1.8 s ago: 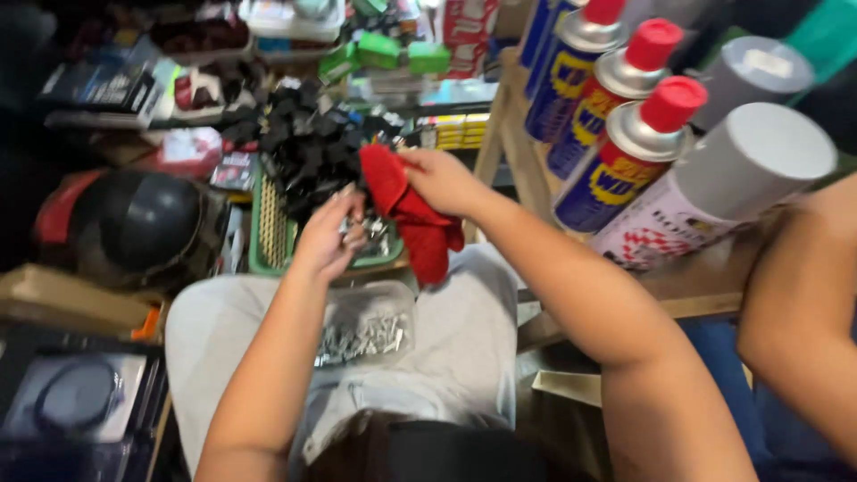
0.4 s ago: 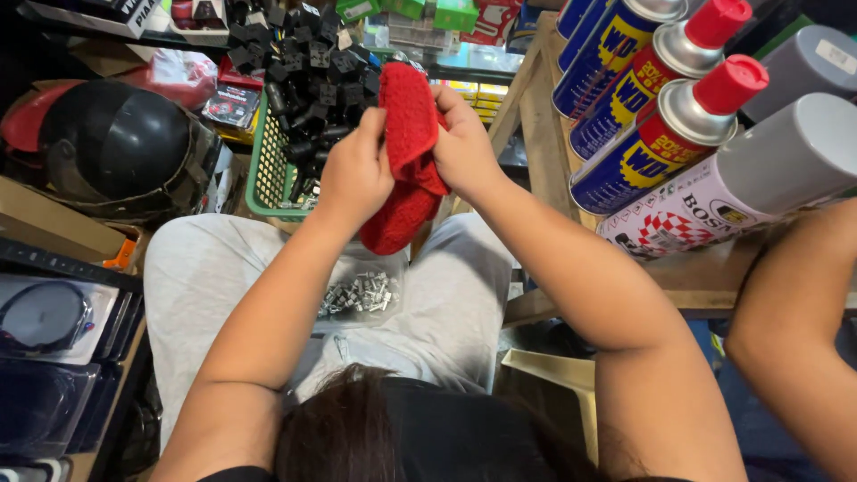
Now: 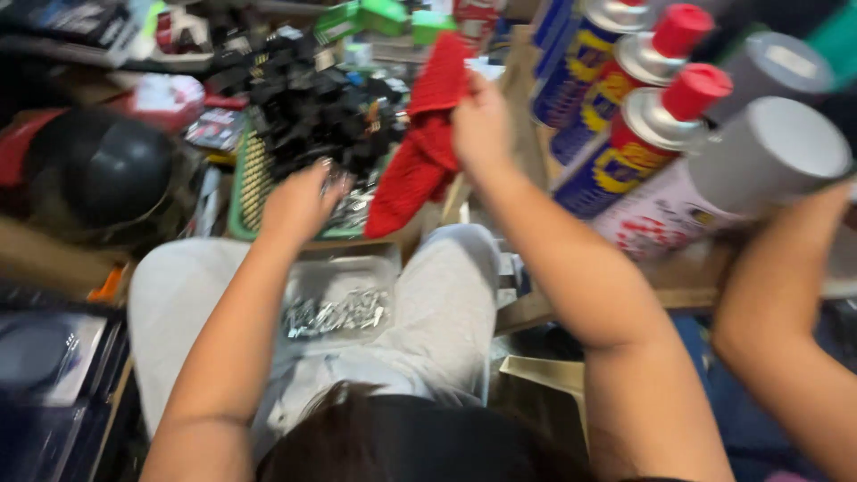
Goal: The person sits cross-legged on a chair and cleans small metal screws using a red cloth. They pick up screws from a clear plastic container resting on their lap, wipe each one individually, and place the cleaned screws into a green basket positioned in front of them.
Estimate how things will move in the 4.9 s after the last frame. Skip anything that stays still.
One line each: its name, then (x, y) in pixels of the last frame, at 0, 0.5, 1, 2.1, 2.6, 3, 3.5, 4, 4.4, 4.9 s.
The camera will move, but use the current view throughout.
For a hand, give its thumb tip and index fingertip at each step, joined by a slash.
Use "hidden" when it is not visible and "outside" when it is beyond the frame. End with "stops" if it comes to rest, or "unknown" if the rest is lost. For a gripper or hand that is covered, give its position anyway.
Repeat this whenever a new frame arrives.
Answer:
red cloth: (422, 141) (395, 169) (381, 201) (377, 194) (383, 191) (374, 194) (385, 206) (385, 199) (388, 183) (392, 203)
handful of small metal screws: (329, 175) (319, 185) hidden hidden hidden hidden hidden hidden (314, 166) (334, 182)
left hand: (342, 188)/(322, 185) (325, 169)/(327, 162) (341, 176)/(347, 178) (374, 177)/(350, 152) (365, 185)/(358, 165) (351, 187)/(345, 160) (367, 175)/(369, 158) (349, 155)/(362, 166) (333, 166)/(320, 174) (325, 160)/(326, 134)
right hand: (453, 98)/(450, 68) (395, 128)/(393, 110) (380, 169)/(374, 158) (375, 155)/(370, 157) (376, 151)/(374, 145) (372, 135)/(375, 138) (367, 153)/(370, 171) (391, 131)/(394, 149) (404, 106)/(396, 130) (381, 133)/(386, 133)

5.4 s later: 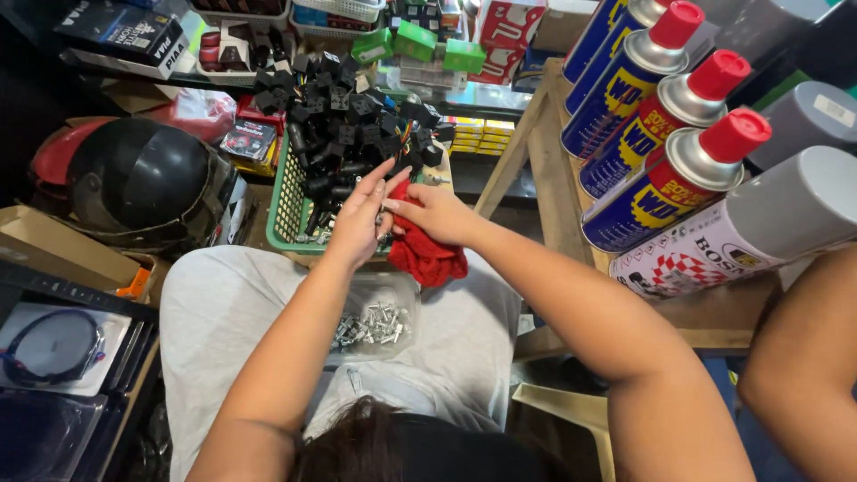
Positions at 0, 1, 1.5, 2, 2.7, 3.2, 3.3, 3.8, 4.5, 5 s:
red cloth: (424, 245) (416, 224) (407, 220) (413, 211) (415, 209) (413, 227) (416, 224) (410, 216) (400, 213) (409, 226)
handful of small metal screws: (382, 216) hidden hidden hidden (369, 185) (372, 195) (372, 197) (376, 210) hidden hidden
left hand: (378, 185)/(384, 159) (387, 181)/(387, 176) (374, 185)/(391, 194) (320, 150)/(331, 156) (386, 182)/(383, 157) (383, 196)/(396, 138) (385, 194)/(403, 139) (389, 187)/(383, 167) (382, 190)/(385, 175) (390, 185)/(388, 173)
right hand: (392, 206)/(404, 217) (391, 178)/(397, 185) (399, 206)/(410, 196) (409, 182)/(418, 173) (413, 159)/(414, 165) (399, 180)/(405, 168) (396, 177)/(404, 168) (401, 168)/(392, 171) (398, 171)/(399, 170) (402, 176)/(392, 180)

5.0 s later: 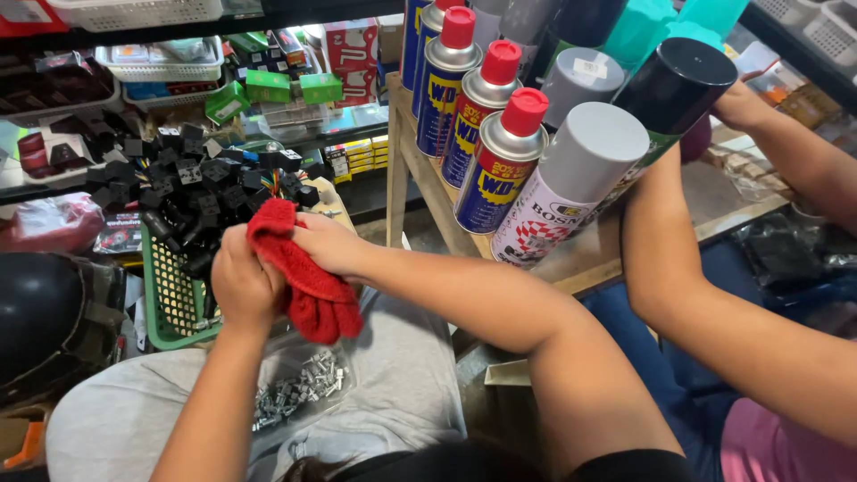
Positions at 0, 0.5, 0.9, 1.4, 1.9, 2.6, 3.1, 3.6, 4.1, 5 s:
red cloth: (303, 274) (313, 264) (312, 243) (327, 228) (320, 227) (317, 232) (317, 232) (317, 278) (311, 292) (305, 293)
handful of small metal screws: hidden hidden hidden (285, 403) (289, 396) (272, 383) (273, 394) (255, 259) hidden hidden
left hand: (264, 244)/(260, 232) (247, 242)/(222, 265) (293, 333)/(277, 330) (290, 420)/(279, 385) (288, 410)/(287, 386) (274, 380)/(276, 370) (273, 369)/(286, 362) (247, 256)/(267, 257) (294, 279)/(290, 266) (285, 274)/(283, 257)
right hand: (280, 229)/(273, 236) (294, 203)/(287, 211) (306, 190)/(290, 189) (328, 162)/(316, 168) (318, 164)/(307, 169) (312, 169)/(303, 179) (309, 174)/(296, 181) (292, 231)/(289, 238) (292, 260)/(298, 257) (279, 257)/(286, 255)

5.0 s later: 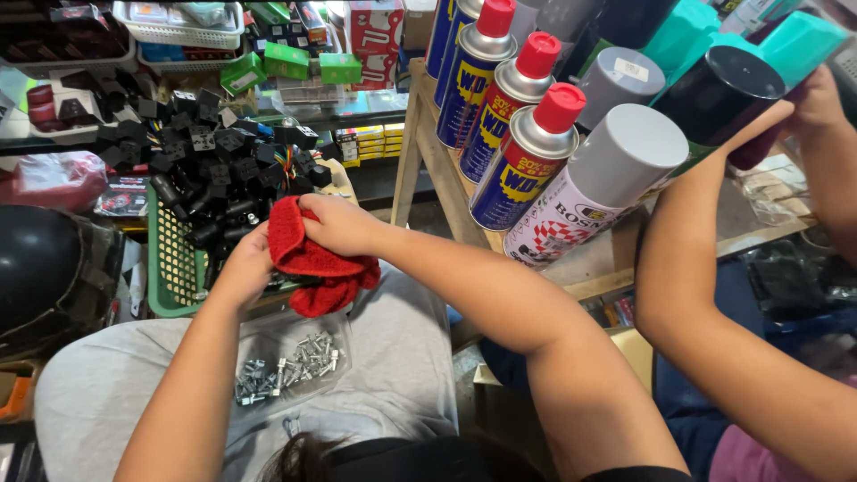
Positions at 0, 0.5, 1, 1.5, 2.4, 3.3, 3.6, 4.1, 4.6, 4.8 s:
red cloth: (316, 260) (323, 261) (311, 259) (329, 258) (341, 259) (338, 261) (334, 250) (322, 252) (336, 250) (343, 255)
left hand: (298, 239)/(297, 222) (297, 240)/(299, 223) (280, 232)/(290, 227) (202, 184)/(194, 211) (261, 197)/(274, 209) (278, 197)/(295, 183) (291, 206)/(299, 203) (284, 206)/(299, 217) (287, 213)/(291, 210) (289, 213)/(289, 209)
right hand: (295, 220)/(301, 220) (302, 220)/(310, 224) (298, 218)/(307, 221) (314, 217)/(324, 209) (322, 224)/(332, 210) (297, 214)/(315, 222) (300, 219)/(308, 216) (302, 231)/(303, 223) (299, 215)/(309, 216) (301, 220)/(311, 217)

